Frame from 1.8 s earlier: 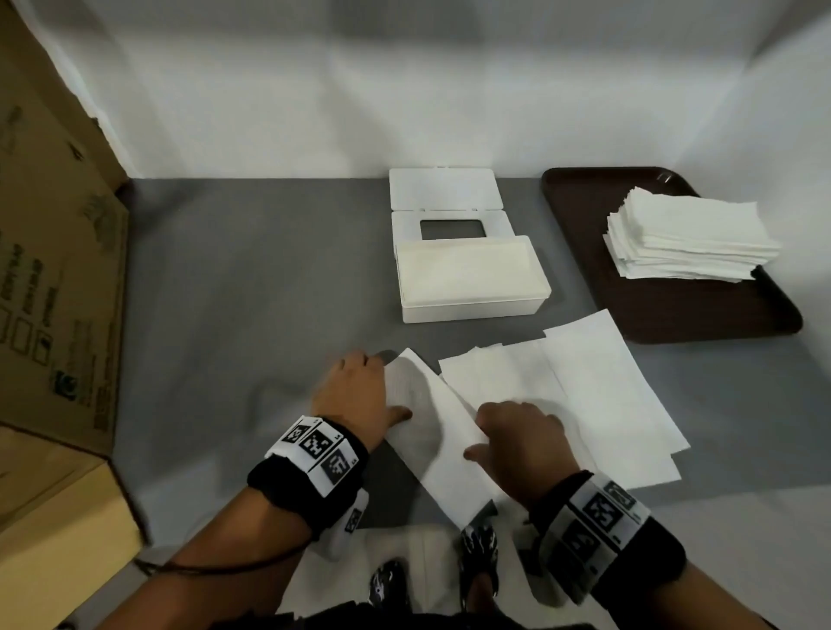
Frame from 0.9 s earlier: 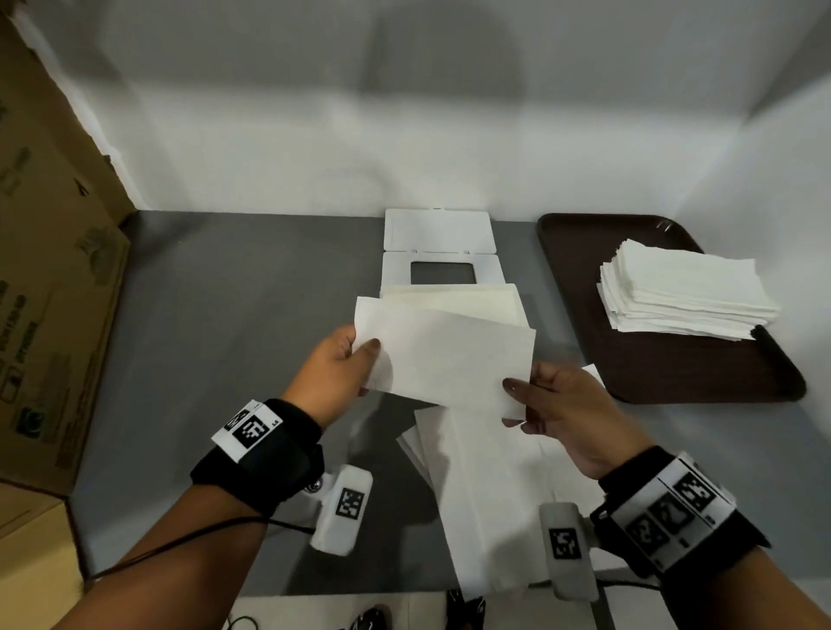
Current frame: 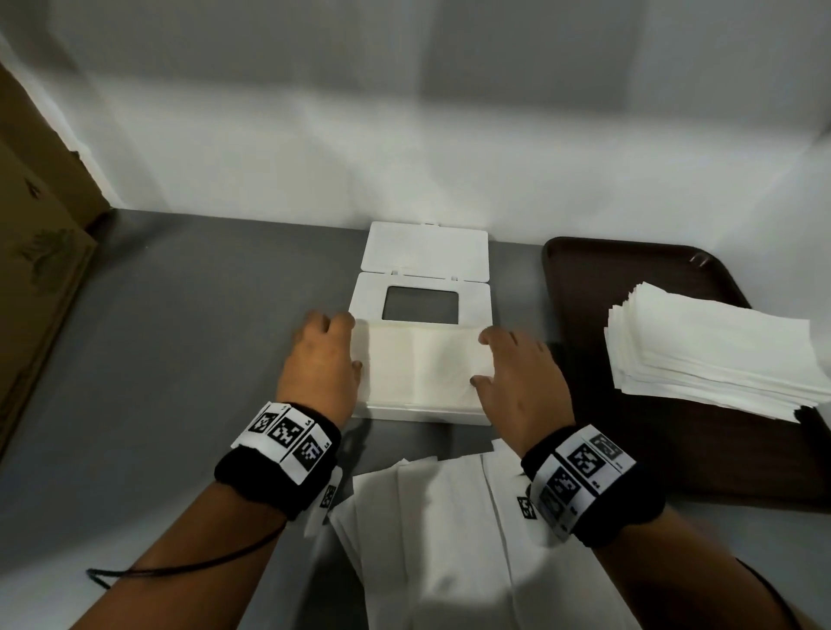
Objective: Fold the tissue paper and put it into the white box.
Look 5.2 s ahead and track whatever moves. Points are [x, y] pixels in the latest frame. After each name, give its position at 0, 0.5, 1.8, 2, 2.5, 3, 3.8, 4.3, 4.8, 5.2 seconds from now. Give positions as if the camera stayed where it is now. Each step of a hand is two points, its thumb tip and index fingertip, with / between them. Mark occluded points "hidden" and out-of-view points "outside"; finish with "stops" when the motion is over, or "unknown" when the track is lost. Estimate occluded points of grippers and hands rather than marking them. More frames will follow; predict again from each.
white folded tissue: [422, 366] [420, 365] [403, 379] [403, 379] [403, 379] hidden hidden hidden hidden hidden
white folded tissue: [454, 539] [454, 539] [451, 536] [449, 542] [420, 560] [440, 402] [418, 363] [409, 370] stops
left hand: [357, 362]/[350, 327] [407, 384]/[399, 342] [398, 588]/[401, 488] [401, 592]/[399, 464] [386, 528]/[399, 449] [365, 374]/[369, 363] [355, 371]/[352, 354] [358, 374]/[349, 348] [466, 499]/[470, 468] [482, 560]/[489, 505]
right hand: [473, 376]/[481, 342] [458, 385]/[449, 365] [450, 563]/[494, 541] [468, 558]/[480, 567] [453, 590]/[456, 607] [489, 457]/[485, 441] [467, 380]/[482, 350] [497, 381]/[521, 359] [570, 562]/[608, 556] [553, 597]/[597, 588]

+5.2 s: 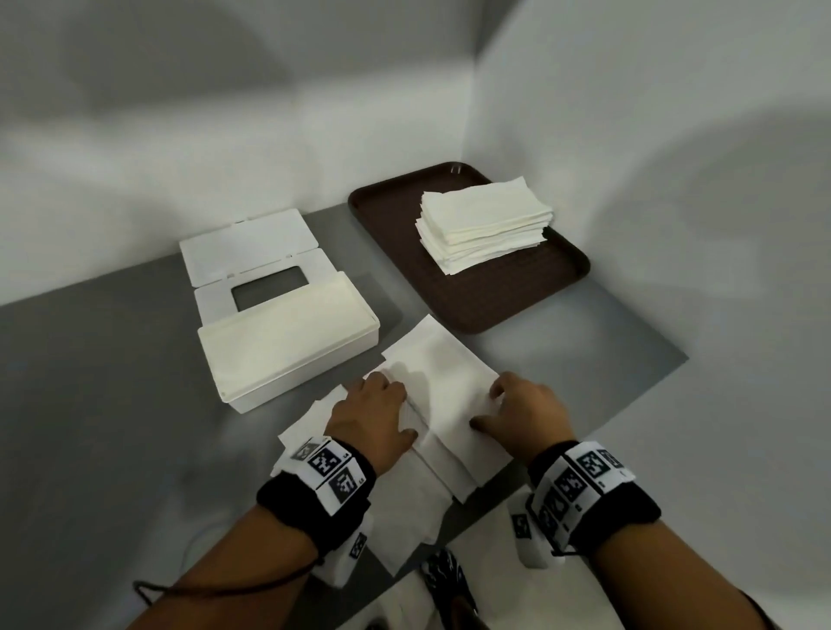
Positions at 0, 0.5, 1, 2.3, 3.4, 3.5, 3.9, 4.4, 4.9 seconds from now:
white folded tissue: [452, 390] [450, 388] [460, 419] [427, 360] [273, 278] [275, 278] [260, 233] [273, 264] [287, 281]
left hand: [416, 428]/[403, 394] [417, 430]/[401, 394] [417, 428]/[401, 395] [403, 371]/[364, 301] [232, 287]/[224, 290] [229, 294]/[221, 300] [239, 263]/[235, 278] [216, 327]/[211, 347] [270, 350]/[249, 330]
right hand: [470, 418]/[491, 396] [473, 421]/[488, 406] [462, 419]/[492, 398] [453, 345]/[432, 338] [333, 275]/[332, 271] [331, 276]/[332, 273] [294, 277]/[290, 248] [334, 279]/[339, 267] [343, 309]/[339, 279]

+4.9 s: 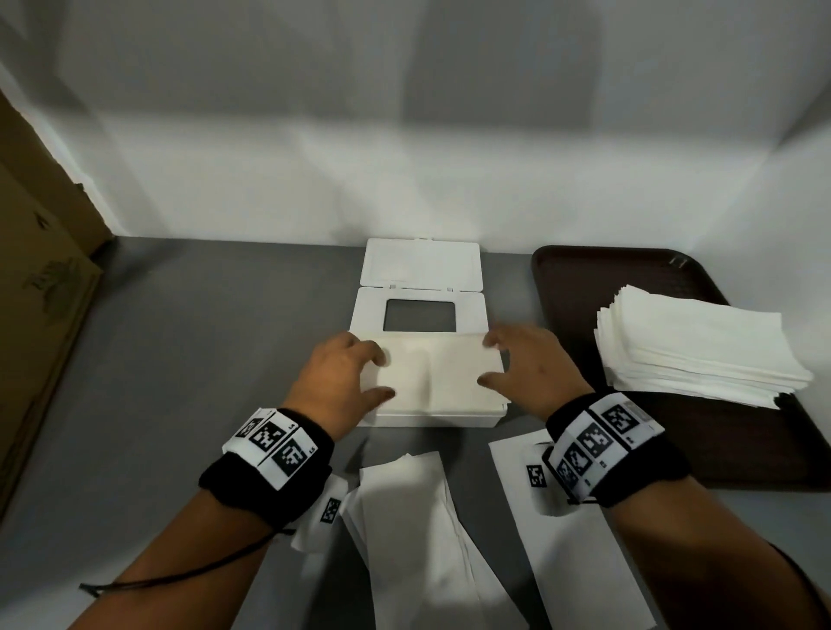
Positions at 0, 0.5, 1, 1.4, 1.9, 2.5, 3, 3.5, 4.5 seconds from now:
white folded tissue: [431, 372] [421, 379] [424, 374] [443, 430] [443, 430] [443, 430] [443, 430] hidden hidden
white folded tissue: [569, 543] [569, 543] [569, 543] [569, 543] [569, 543] [583, 528] [588, 456] [440, 364] [426, 368]
left hand: [390, 387]/[382, 357] [379, 377]/[380, 360] [418, 398]/[411, 356] [442, 378]/[436, 353] [542, 493]/[534, 453] [545, 484]/[536, 431] [518, 395]/[526, 385] [374, 348]/[358, 336] [413, 387]/[410, 356]
right hand: [477, 377]/[486, 344] [464, 393]/[466, 369] [452, 396]/[440, 363] [479, 397]/[488, 356] [579, 560]/[634, 538] [620, 567]/[631, 573] [645, 481]/[664, 472] [499, 361]/[523, 346] [446, 389]/[450, 361]

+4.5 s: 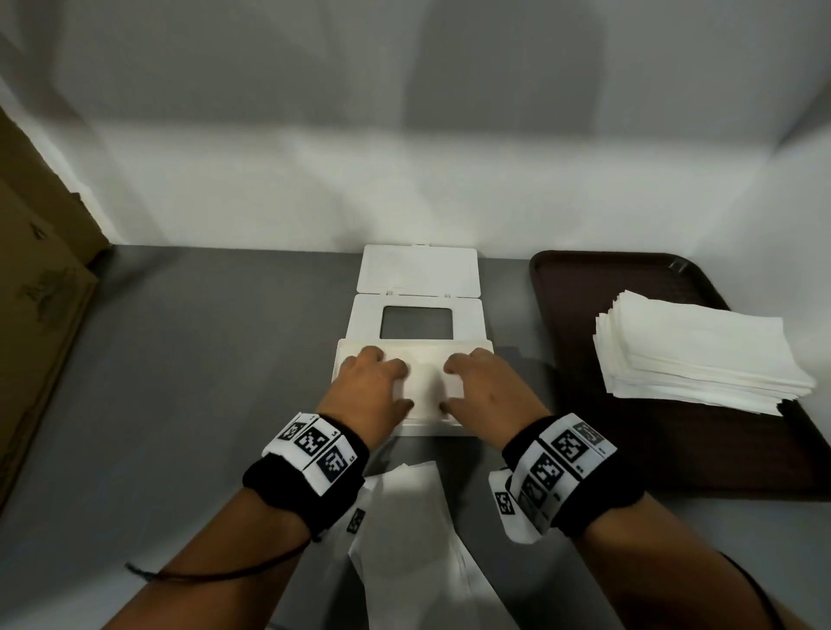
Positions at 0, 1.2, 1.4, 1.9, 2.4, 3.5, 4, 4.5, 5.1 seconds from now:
white folded tissue: [413, 546] [430, 550] [430, 556] [433, 481] [423, 371] [415, 381] [415, 381] [415, 381] hidden
white folded tissue: hidden hidden hidden [425, 595] [425, 595] [425, 595] [419, 589] [414, 549] [426, 412]
left hand: [409, 396]/[406, 364] [386, 501]/[378, 471] [390, 499]/[379, 494] [356, 405]/[339, 408] [342, 383]/[339, 369] [376, 461]/[373, 448] [391, 536]/[386, 467] [376, 505]/[353, 496] [384, 391]/[388, 371]
right hand: [442, 398]/[446, 369] [418, 560]/[445, 519] [417, 566]/[450, 520] [435, 573]/[444, 569] [486, 377]/[500, 384] [445, 524]/[478, 519] [428, 618]/[475, 575] [438, 562]/[447, 571] [452, 403]/[448, 390]

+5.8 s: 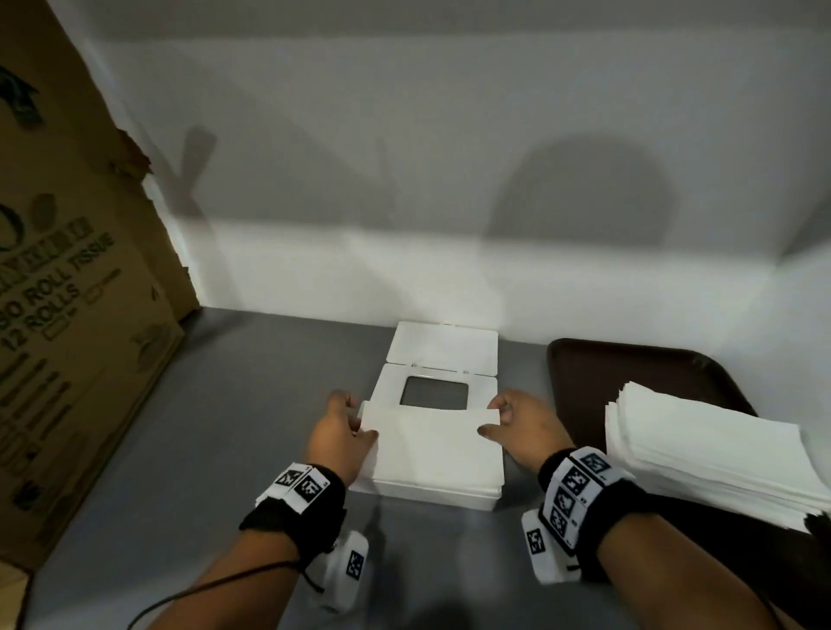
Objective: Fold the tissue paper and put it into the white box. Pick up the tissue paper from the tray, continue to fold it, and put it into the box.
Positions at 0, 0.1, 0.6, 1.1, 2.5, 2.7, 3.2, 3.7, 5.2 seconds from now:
white folded tissue: [431, 446] [429, 447] [435, 448] [434, 447] [407, 422] [407, 422] [407, 422] [407, 422] hidden
small bunch of white tissues: [721, 439] [721, 439] [721, 439] [721, 439] [721, 439] [721, 439] [715, 430] [747, 410] [438, 388]
left hand: [371, 432]/[355, 407] [367, 431]/[354, 407] [412, 437]/[402, 413] [417, 459]/[408, 428] [672, 394]/[672, 371] [665, 398]/[656, 388] [693, 403]/[691, 397] [698, 383]/[678, 366] [384, 351]/[449, 362]
right hand: [480, 429]/[490, 413] [476, 432]/[486, 415] [464, 462]/[467, 433] [474, 474]/[467, 441] [721, 419]/[713, 389] [708, 429]/[703, 395] [704, 419]/[697, 396] [729, 398]/[739, 395] [451, 358]/[447, 357]

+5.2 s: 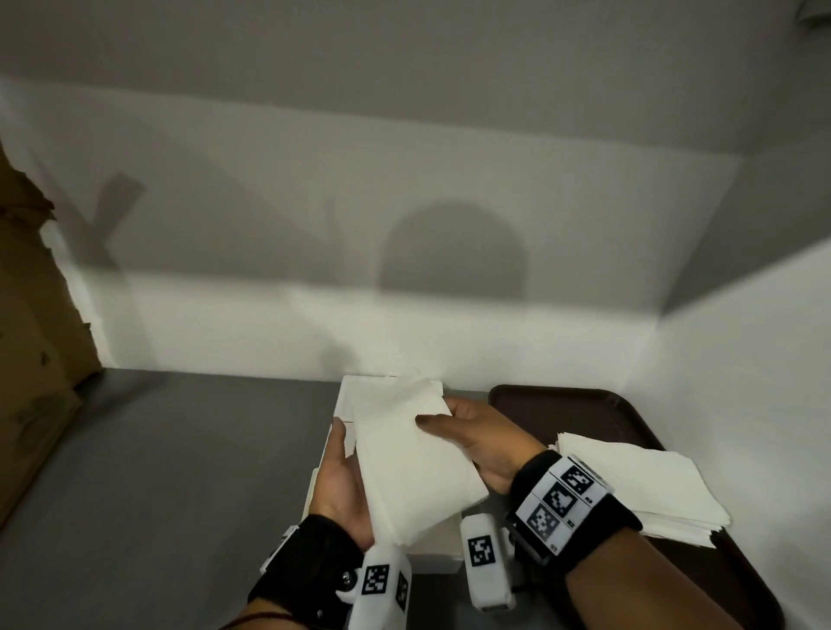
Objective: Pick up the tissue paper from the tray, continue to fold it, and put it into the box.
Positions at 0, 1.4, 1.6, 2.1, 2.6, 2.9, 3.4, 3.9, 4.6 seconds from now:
small bunch of white tissues: [413, 457] [392, 507] [390, 512] [396, 513] [390, 508] [391, 509] [472, 516] stops
left hand: [345, 417]/[411, 423] [321, 500]/[311, 479] [314, 506]/[306, 493] [359, 498]/[351, 474] [389, 533]/[370, 500] [390, 536]/[370, 494] [487, 467]/[461, 454] [603, 448]/[593, 433] [612, 445]/[613, 442]
right hand: [417, 421]/[409, 419] [446, 487]/[455, 470] [443, 493]/[451, 475] [432, 507]/[427, 467] [432, 537]/[404, 496] [430, 523]/[405, 500] [512, 474]/[501, 445] [643, 474]/[630, 443] [625, 469]/[610, 427]

